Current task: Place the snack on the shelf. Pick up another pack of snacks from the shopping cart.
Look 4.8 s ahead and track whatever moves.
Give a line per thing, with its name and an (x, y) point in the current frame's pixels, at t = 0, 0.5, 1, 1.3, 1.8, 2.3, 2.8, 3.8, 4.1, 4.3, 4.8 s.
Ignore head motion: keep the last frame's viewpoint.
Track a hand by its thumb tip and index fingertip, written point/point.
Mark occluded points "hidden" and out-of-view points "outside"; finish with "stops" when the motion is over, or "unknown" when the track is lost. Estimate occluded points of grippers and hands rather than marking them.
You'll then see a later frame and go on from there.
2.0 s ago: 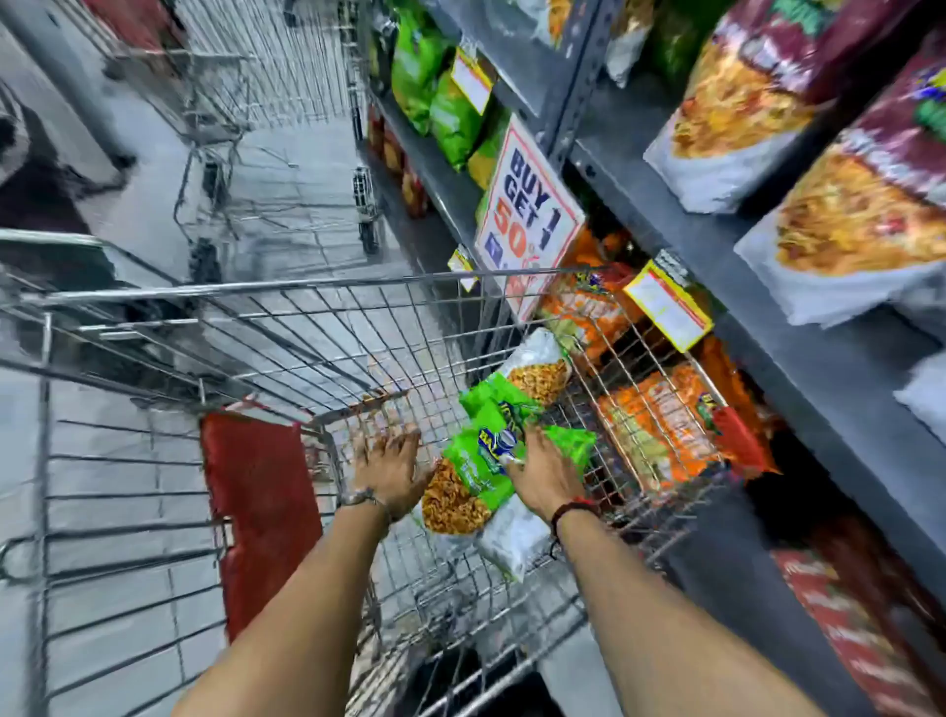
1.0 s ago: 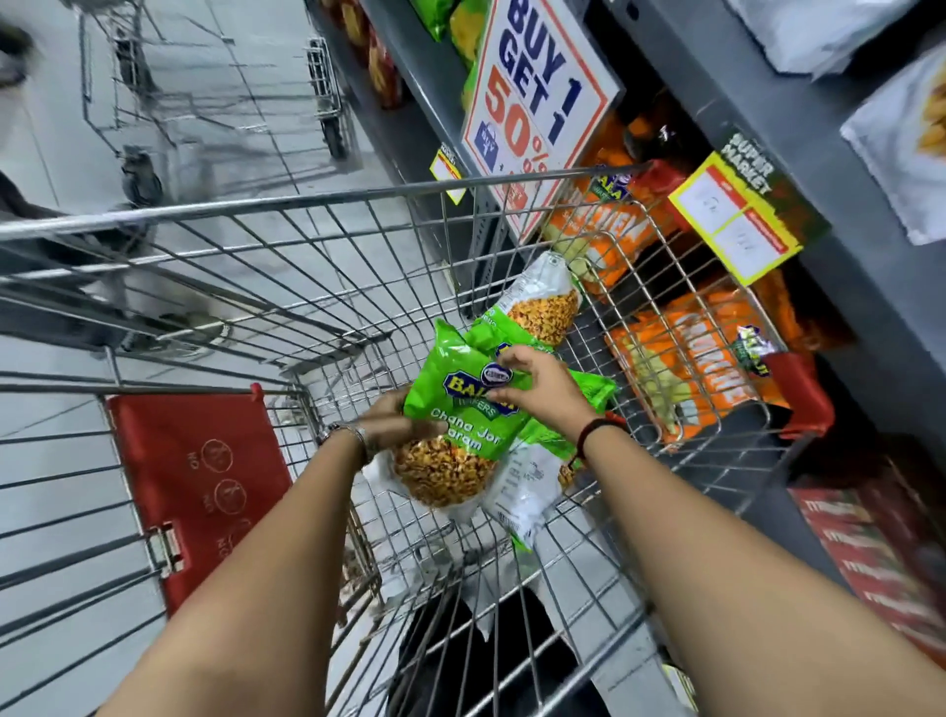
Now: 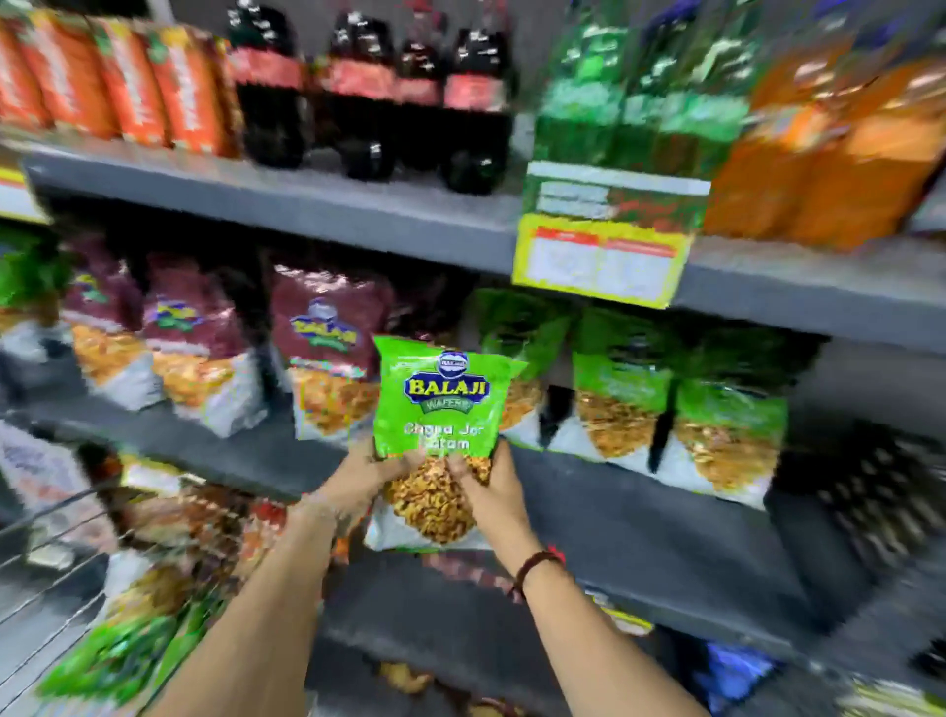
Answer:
green Balaji Chana Jor Garam snack pack: (436, 444) (478, 393) (475, 406) (453, 416) stops
green Balaji Chana Jor Garam snack pack: (186, 636) (186, 636) (186, 636) (186, 636) (186, 636) (143, 693) outside (93, 535) (414, 468) (551, 436) (601, 424)
left hand: (435, 457)/(427, 437) (467, 391)/(459, 380) (451, 405)/(430, 381) (373, 485)/(356, 454) outside (140, 715)/(107, 699) outside (100, 567)/(99, 540) (397, 498)/(395, 477) (523, 460)/(515, 433) (581, 418)/(577, 411)
right hand: (448, 457)/(468, 440) (490, 388)/(508, 383) (481, 406)/(519, 399) (413, 465)/(434, 430) (111, 558)/(131, 530) (171, 629)/(205, 648) (147, 705)/(172, 691) (141, 544)/(161, 513) (431, 482)/(444, 454) (563, 456)/(578, 434) (608, 432)/(624, 419)

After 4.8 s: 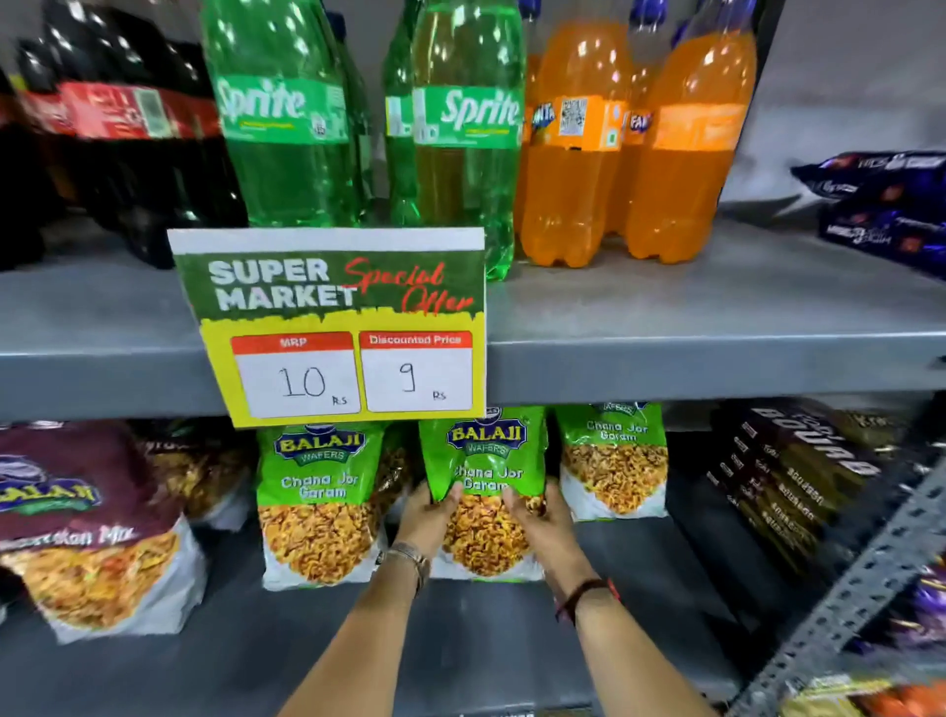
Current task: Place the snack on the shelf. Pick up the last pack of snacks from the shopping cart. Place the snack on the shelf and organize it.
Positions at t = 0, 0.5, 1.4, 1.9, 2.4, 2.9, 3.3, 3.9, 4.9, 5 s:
green Balaji Chana Jor Garam snack pack: outside outside outside outside outside outside outside (321, 611) (614, 488) (614, 485)
left hand: (464, 482)/(460, 469) (452, 527)/(411, 492) outside outside outside outside outside (237, 621)/(252, 583) (584, 495)/(569, 469) (599, 519)/(580, 478)
right hand: (497, 492)/(512, 467) (509, 527)/(540, 500) outside outside outside outside outside (339, 645)/(356, 572) (626, 496)/(637, 471) (630, 516)/(645, 487)

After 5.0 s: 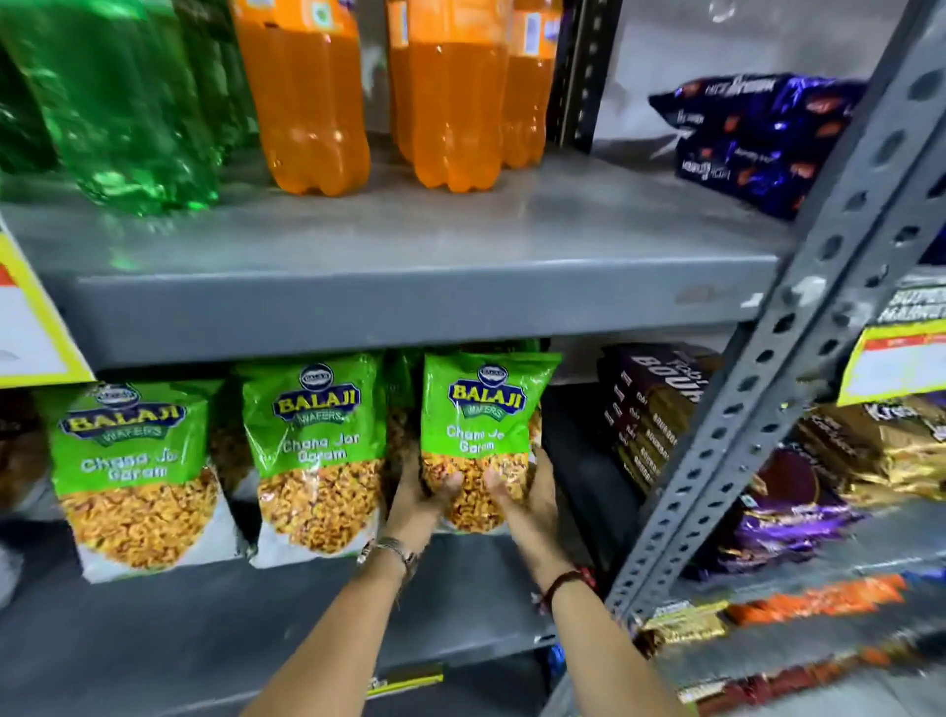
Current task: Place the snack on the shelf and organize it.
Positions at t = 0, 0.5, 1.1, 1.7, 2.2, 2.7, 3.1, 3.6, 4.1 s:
green Balaji Chana Jor Garam snack pack: (140, 476) (140, 476) (140, 476) (140, 476) (140, 476) (140, 476) (105, 471) (178, 463) (152, 477)
green Balaji Chana Jor Garam snack pack: (316, 458) (316, 458) (316, 458) (324, 446) (367, 437) (351, 442) (362, 443) stops
green Balaji Chana Jor Garam snack pack: (479, 441) (502, 431) (495, 434) stops
left hand: (460, 476)/(444, 435) (503, 477)/(460, 444) (484, 469)/(437, 432) (308, 502)/(261, 468) (347, 501)/(316, 462) (244, 508)/(223, 465) (124, 529)/(63, 497) (171, 533)/(152, 497) (137, 544)/(59, 504)
right hand: (479, 471)/(510, 441) (524, 469)/(549, 447) (522, 473)/(563, 445) (326, 507)/(380, 454) (372, 496)/(416, 449) (325, 471)/(375, 415) (159, 543)/(223, 464) (200, 534)/(257, 465) (191, 536)/(233, 463)

